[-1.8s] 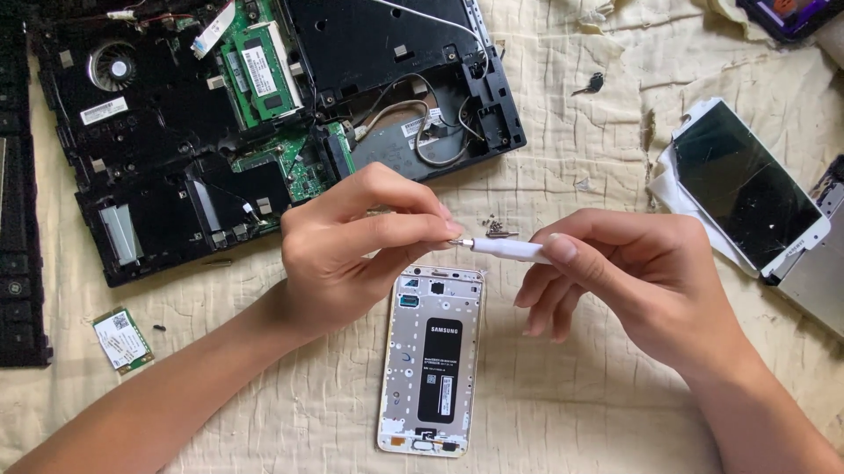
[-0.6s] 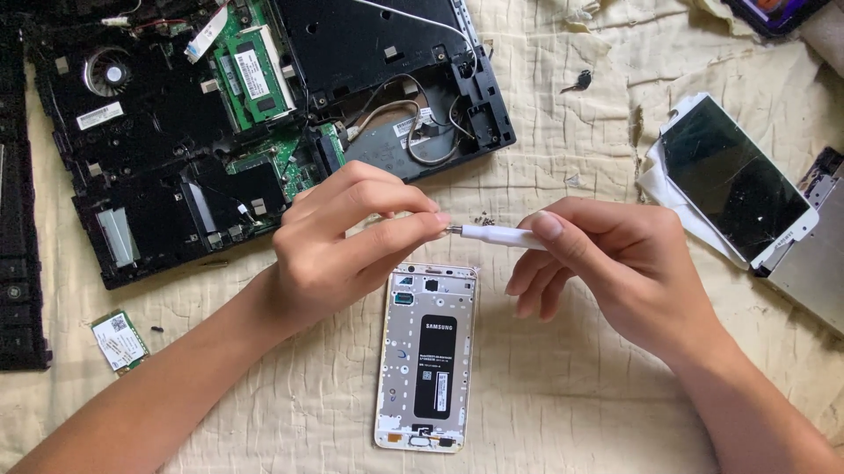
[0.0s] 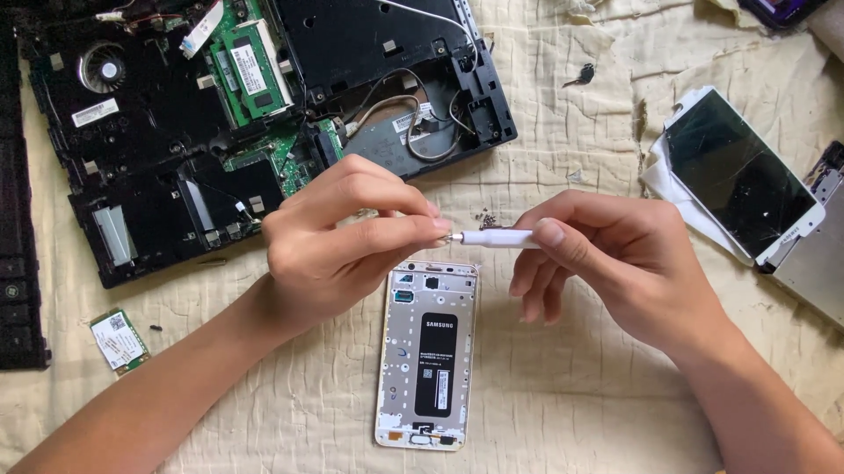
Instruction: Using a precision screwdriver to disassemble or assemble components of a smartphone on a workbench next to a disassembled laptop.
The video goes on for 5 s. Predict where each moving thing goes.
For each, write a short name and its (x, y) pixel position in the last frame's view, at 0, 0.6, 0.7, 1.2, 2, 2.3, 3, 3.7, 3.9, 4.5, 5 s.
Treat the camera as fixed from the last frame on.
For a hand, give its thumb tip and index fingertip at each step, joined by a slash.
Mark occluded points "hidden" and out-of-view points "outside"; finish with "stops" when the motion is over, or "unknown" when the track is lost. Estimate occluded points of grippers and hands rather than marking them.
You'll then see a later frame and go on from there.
left hand: (436, 237)/(444, 224) (435, 241)/(447, 232) (437, 242)/(449, 233) (442, 249)/(452, 236) (439, 249)/(453, 235) (441, 246)/(454, 233) (453, 234)/(453, 216) (450, 238)/(447, 220) (449, 244)/(446, 226) (453, 250)/(447, 226) (453, 250)/(447, 226)

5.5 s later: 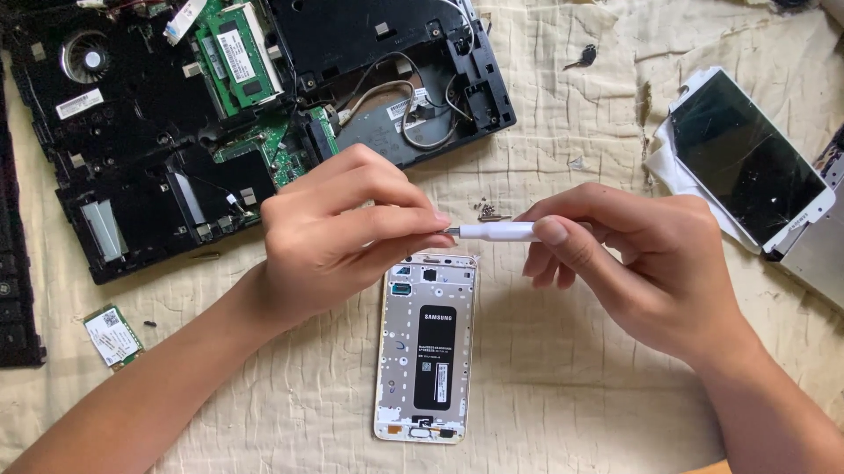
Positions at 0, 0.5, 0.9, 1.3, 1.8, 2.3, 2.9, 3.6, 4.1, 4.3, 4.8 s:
white precision screwdriver: (512, 230) (515, 227) (516, 225) (513, 228) (484, 295) (390, 289) (393, 270) (392, 262) (390, 268) (390, 267) (400, 258)
left hand: (451, 242)/(450, 219) (454, 233)/(446, 214) (463, 250)/(445, 193) (440, 272)/(449, 209) (438, 303)/(471, 242) (404, 311)/(385, 261) (408, 292)/(409, 257) (404, 285)/(408, 249) (402, 285)/(407, 253) (405, 284)/(408, 251) (401, 285)/(400, 251)
right hand: (546, 219)/(522, 238) (540, 223)/(525, 232) (545, 220)/(527, 227) (527, 237)/(524, 222) (478, 309)/(483, 297) (387, 300)/(400, 291) (382, 295)/(395, 276) (384, 274)/(408, 276) (377, 289)/(401, 279) (377, 287)/(400, 277) (370, 289)/(426, 268)

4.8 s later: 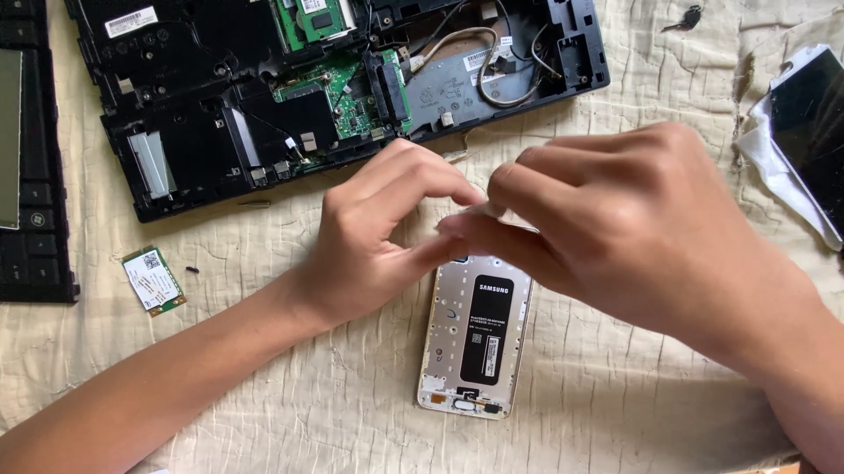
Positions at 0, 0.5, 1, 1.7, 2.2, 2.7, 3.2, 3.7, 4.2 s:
white precision screwdriver: (480, 211) hidden hidden hidden hidden hidden hidden hidden (455, 208)
left hand: (482, 239)/(478, 204) (478, 236)/(484, 214) (467, 217)/(475, 206) (467, 218)/(477, 218) (462, 222)/(465, 205) (478, 236)/(467, 202) (456, 208)/(469, 207) (469, 219)/(449, 209) (464, 218)/(480, 211)
right hand: (445, 241)/(506, 225) (508, 213)/(523, 243) (466, 218)/(474, 202) (476, 222)/(485, 214) (422, 217)/(479, 203) (491, 200)/(459, 196) (452, 190)/(493, 192) (440, 200)/(424, 169) (463, 213)/(449, 199)

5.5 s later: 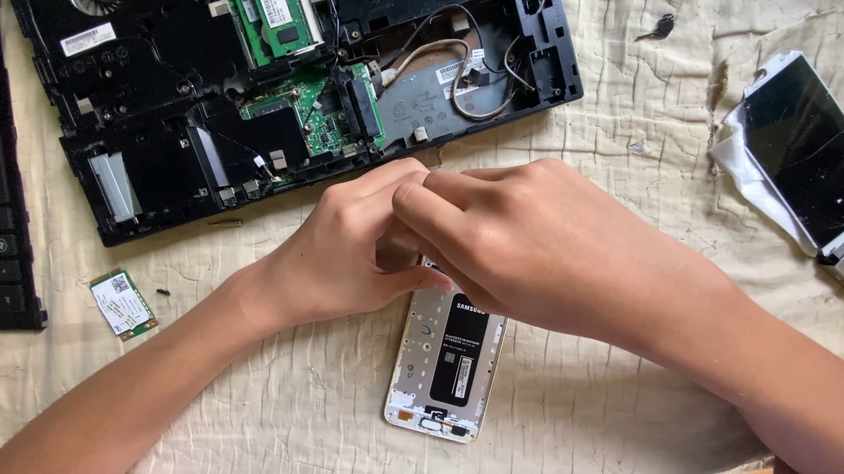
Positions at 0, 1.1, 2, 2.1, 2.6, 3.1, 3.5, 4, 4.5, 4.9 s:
white precision screwdriver: hidden hidden (635, 155) (628, 159) (628, 185) (604, 202) (611, 187) (571, 211) (555, 227) (546, 243)
left hand: (461, 287)/(434, 223) (460, 280)/(465, 191) (460, 246)/(470, 214) (460, 245)/(469, 213) (470, 251)/(470, 219) (524, 239)/(520, 221) (513, 212)/(504, 209) (478, 211)/(475, 203) (462, 232)/(441, 223) (461, 253)/(421, 262)
right hand: (432, 239)/(439, 229) (429, 221)/(442, 220) (602, 144)/(614, 144) (596, 146)/(611, 145) (595, 167)/(613, 172) (571, 195)/(582, 191) (584, 167)/(595, 177) (548, 232)/(541, 198) (539, 237)/(527, 204) (553, 243)/(514, 227)

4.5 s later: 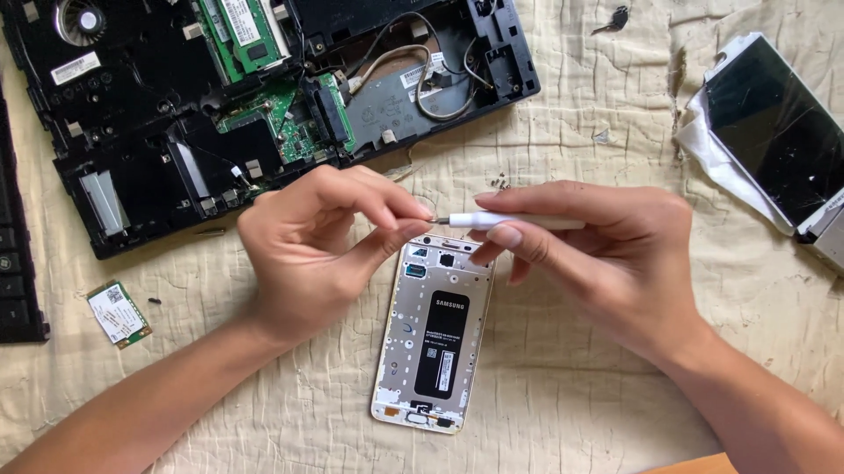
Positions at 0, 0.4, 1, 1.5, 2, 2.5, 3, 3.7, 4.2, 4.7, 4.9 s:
white precision screwdriver: (509, 221) (499, 237) (497, 260) (504, 257) (505, 263) (501, 267) (504, 258) (536, 286) (520, 285) (522, 282) (527, 292)
left hand: (422, 231)/(398, 223) (416, 250)/(376, 260) (424, 286)/(379, 294) (396, 305)/(382, 302) (406, 299)/(385, 317) (398, 309)/(387, 316) (454, 320)/(397, 247) (458, 285)/(463, 252) (448, 264)/(464, 242) (477, 293)/(480, 254) (529, 328)/(518, 275)
right hand: (494, 232)/(483, 201) (504, 237)/(470, 223) (512, 236)/(459, 265) (516, 237)/(463, 264) (517, 237)/(475, 265) (511, 243)/(477, 275) (520, 227)/(487, 260) (505, 300)/(531, 277) (499, 299)/(510, 282) (488, 294)/(537, 286) (482, 297)/(555, 303)

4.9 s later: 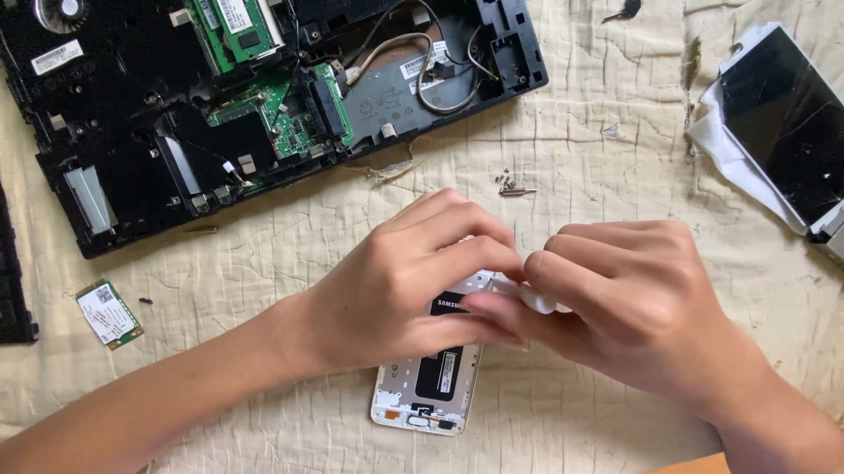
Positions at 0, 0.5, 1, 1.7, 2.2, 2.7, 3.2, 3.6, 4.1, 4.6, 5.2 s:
white precision screwdriver: (527, 295) (519, 299) (519, 292) (513, 286) (520, 285) (518, 281) (516, 277) (503, 287) (506, 289) (510, 292) (515, 290)
left hand: (529, 333)/(519, 277) (510, 287)/(509, 288) (541, 306)/(526, 264) (538, 298)/(524, 250) (517, 297)/(543, 255) (511, 286)/(531, 290) (492, 265)/(507, 274) (529, 311)/(529, 267) (491, 268)/(506, 289) (513, 292)/(515, 280) (504, 288)/(518, 287)
right hand: (481, 300)/(556, 307) (469, 331)/(541, 309) (500, 296)/(589, 325) (517, 283)/(562, 283) (518, 301)/(519, 256) (521, 315)/(511, 286) (489, 291)/(530, 272) (509, 302)/(519, 294) (503, 307)/(505, 291) (504, 294)/(514, 297) (511, 298)/(514, 285)

